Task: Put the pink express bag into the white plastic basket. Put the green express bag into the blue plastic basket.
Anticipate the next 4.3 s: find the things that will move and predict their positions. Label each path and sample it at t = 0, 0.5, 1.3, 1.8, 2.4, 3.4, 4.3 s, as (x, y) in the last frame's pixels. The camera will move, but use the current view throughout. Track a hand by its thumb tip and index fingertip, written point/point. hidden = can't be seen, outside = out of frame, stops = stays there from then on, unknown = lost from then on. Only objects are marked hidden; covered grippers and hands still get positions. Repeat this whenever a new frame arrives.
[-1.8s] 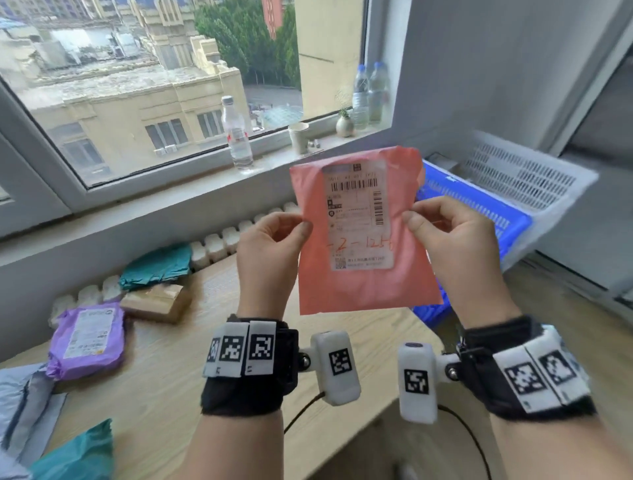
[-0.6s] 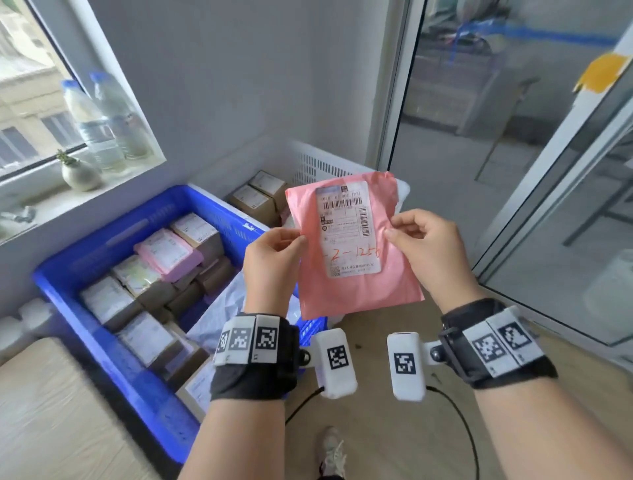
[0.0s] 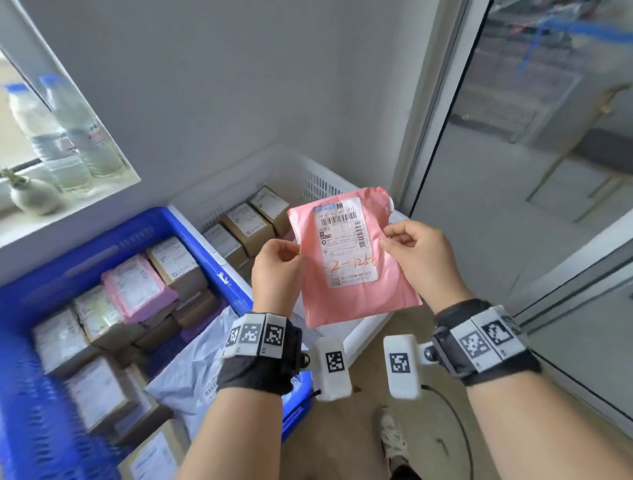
pink express bag: (350, 255) (326, 221) (264, 208) (235, 224) (230, 231) stops
left hand: (301, 260)/(302, 252) (289, 237)/(294, 229) (241, 220)/(250, 222) (224, 239)/(217, 239) (228, 246)/(217, 233) (238, 241)/(228, 218) (233, 284)/(204, 258)
right hand: (384, 240)/(381, 233) (343, 202)/(338, 199) (286, 197)/(271, 194) (252, 213)/(240, 211) (238, 228)/(226, 219) (267, 209)/(258, 204) (258, 241)/(235, 225)

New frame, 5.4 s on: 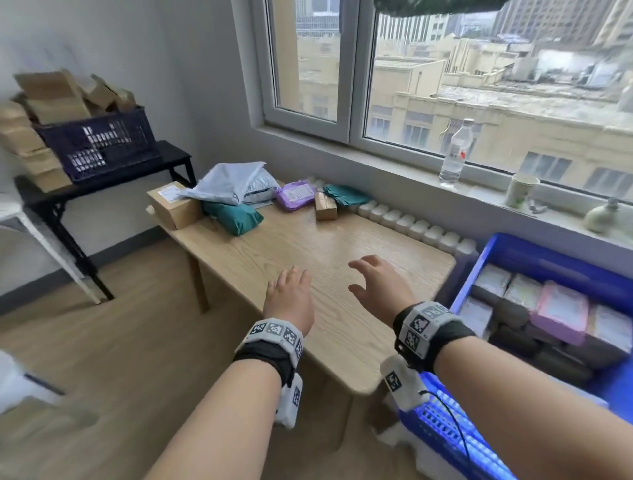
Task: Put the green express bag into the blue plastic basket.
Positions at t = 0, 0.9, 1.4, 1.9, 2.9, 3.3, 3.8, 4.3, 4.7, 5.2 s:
green express bag with white label: (346, 194) (346, 194) (346, 194) (345, 193) (344, 225) (331, 274) (324, 280) (329, 280) (331, 269) (337, 240)
left hand: (306, 291)/(307, 262) (296, 210)/(302, 201) (310, 193)/(317, 189) (313, 199)/(325, 195) (322, 220)/(328, 215) (308, 267)/(315, 262) (304, 277)/(310, 279) (326, 253)/(333, 248) (327, 241)/(329, 244) (318, 214)/(318, 219)
right hand: (349, 283)/(349, 260) (331, 211)/(333, 204) (339, 197)/(341, 195) (345, 199)/(345, 200) (353, 230)/(350, 227) (352, 282)/(360, 282) (338, 292)/(342, 295) (347, 262)/(344, 264) (348, 245)/(348, 245) (352, 241)/(358, 240)

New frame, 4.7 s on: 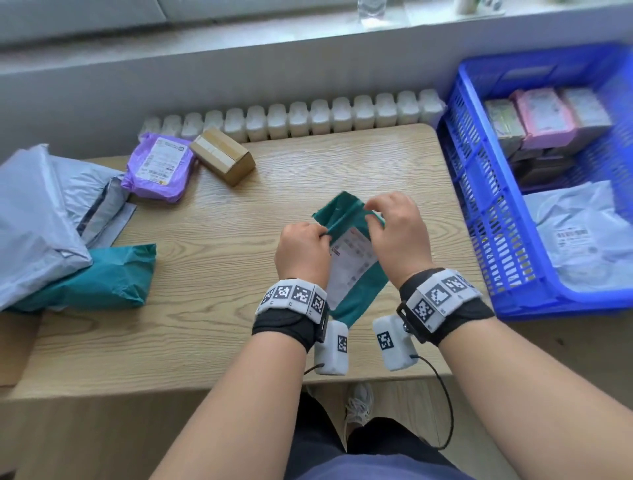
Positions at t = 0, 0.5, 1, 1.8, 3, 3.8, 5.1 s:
green express bag with white label: (351, 257) (337, 214) (355, 103) outside (458, 26) outside (554, 234)
left hand: (325, 228)/(325, 226) (297, 202)/(297, 208) (279, 93)/(288, 94) (277, 7)/outside (363, 70)/(373, 39) (610, 199)/outside (542, 235)/(531, 244)
right hand: (371, 215)/(367, 213) (387, 208)/(390, 200) (454, 93)/(450, 95) outside (561, 84)/outside outside (604, 232)/(588, 232)

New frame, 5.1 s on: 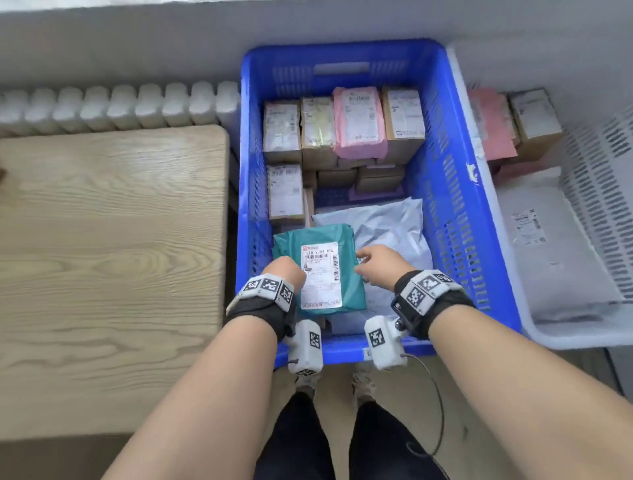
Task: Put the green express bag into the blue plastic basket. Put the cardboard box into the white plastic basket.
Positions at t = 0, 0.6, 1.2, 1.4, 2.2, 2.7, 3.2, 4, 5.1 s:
green express bag with white label: (318, 268) (314, 282) (316, 288) (316, 290) (313, 294) (315, 293) (311, 288) (311, 288) hidden
left hand: (296, 272)/(293, 279) (294, 291)/(286, 294) (299, 289)/(302, 246) (301, 288)/(300, 247) (298, 286)/(288, 275) (294, 283)/(294, 286) (303, 239)/(301, 210) (42, 330)/(34, 267) outside
right hand: (360, 270)/(350, 269) (348, 279)/(345, 281) (332, 274)/(324, 250) (332, 282)/(326, 255) (335, 300)/(308, 281) (337, 275)/(313, 271) (357, 242)/(342, 223) (147, 281)/(118, 233) outside

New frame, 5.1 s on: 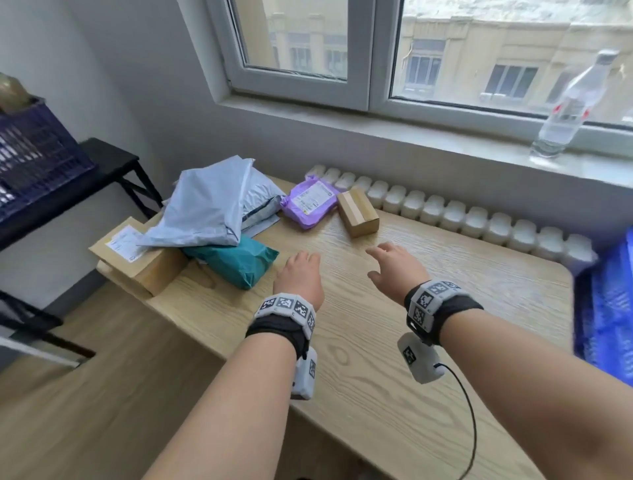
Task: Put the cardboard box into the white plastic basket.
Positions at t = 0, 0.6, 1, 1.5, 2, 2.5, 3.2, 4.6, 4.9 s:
small cardboard box: (358, 213) (358, 213) (357, 211) (369, 206) (397, 191) (385, 179) (380, 164) (411, 133) (408, 107)
left hand: (310, 277)/(317, 253) (338, 223)/(336, 216) (345, 223)/(347, 224) (357, 210)/(351, 211) (396, 193)/(377, 197) (360, 178)/(379, 184) (359, 156)/(349, 150) (367, 128)/(378, 120) (352, 118)/(363, 96)
right hand: (369, 269)/(366, 245) (373, 227)/(380, 213) (366, 221)/(369, 221) (376, 221)/(383, 212) (378, 228)/(411, 202) (386, 205)/(394, 178) (375, 181)/(402, 151) (416, 149)/(445, 111) (411, 134)/(446, 78)

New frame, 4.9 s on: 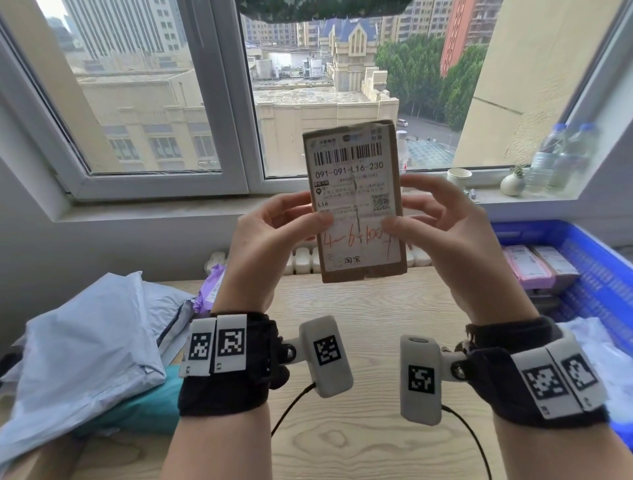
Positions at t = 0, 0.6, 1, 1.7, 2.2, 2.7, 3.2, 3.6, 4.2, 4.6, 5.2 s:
small cardboard box: (355, 201) (355, 201) (403, 249) outside outside outside outside outside outside outside outside
left hand: (328, 222)/(320, 200) (335, 215)/(324, 197) (376, 254)/(377, 237) outside outside outside outside outside outside outside/(628, 252) outside/(624, 251)
right hand: (386, 224)/(393, 182) (385, 222)/(392, 187) (426, 265)/(435, 236) outside outside outside outside outside outside outside outside

